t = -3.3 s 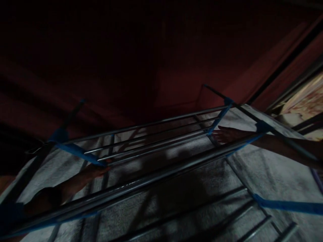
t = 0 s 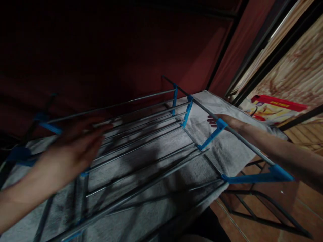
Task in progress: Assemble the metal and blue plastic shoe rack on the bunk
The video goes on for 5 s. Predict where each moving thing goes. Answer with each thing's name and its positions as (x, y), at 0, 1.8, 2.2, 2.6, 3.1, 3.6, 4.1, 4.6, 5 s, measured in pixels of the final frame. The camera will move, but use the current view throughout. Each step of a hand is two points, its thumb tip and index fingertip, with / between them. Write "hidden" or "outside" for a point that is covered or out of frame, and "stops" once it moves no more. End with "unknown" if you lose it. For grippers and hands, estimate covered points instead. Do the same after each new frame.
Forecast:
silver metal rod: hidden (158, 232) (162, 232) (154, 218) (151, 232) (164, 224) (166, 225) (167, 225) outside
right hand: (211, 116)/(207, 118) (212, 148)/(205, 145) (211, 146)/(206, 143) (209, 145)/(205, 140) (210, 144)/(206, 138) (213, 141)/(207, 135) (211, 140)/(206, 137) (212, 141)/(207, 139) (210, 142)/(206, 136)

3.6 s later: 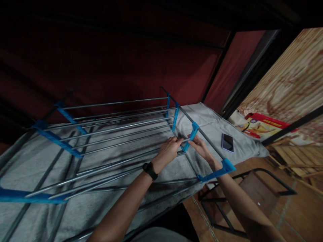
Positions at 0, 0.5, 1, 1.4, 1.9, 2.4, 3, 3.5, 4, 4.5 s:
left hand: (174, 147)/(184, 141) (175, 147)/(185, 141) (175, 147)/(185, 141) (176, 150)/(186, 144) (154, 169)/(162, 161) (169, 160)/(174, 157) (167, 156)/(174, 151) (167, 156)/(174, 149) stops
right hand: (189, 142)/(187, 137) (188, 141)/(186, 138) (188, 141)/(187, 140) (188, 142)/(187, 138) (187, 152)/(185, 147) (187, 151)/(184, 147) (185, 150)/(184, 146) (186, 149)/(184, 147) (185, 149)/(184, 149) (185, 150)/(186, 151)

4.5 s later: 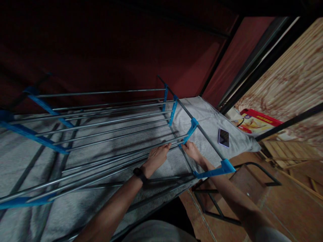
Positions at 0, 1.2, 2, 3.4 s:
metal and blue plastic shoe rack: (127, 141) (127, 142) (127, 141) (133, 146)
left hand: (163, 152)/(171, 145) (158, 158)/(165, 153) (158, 159)/(166, 153) (65, 208)/(61, 202)

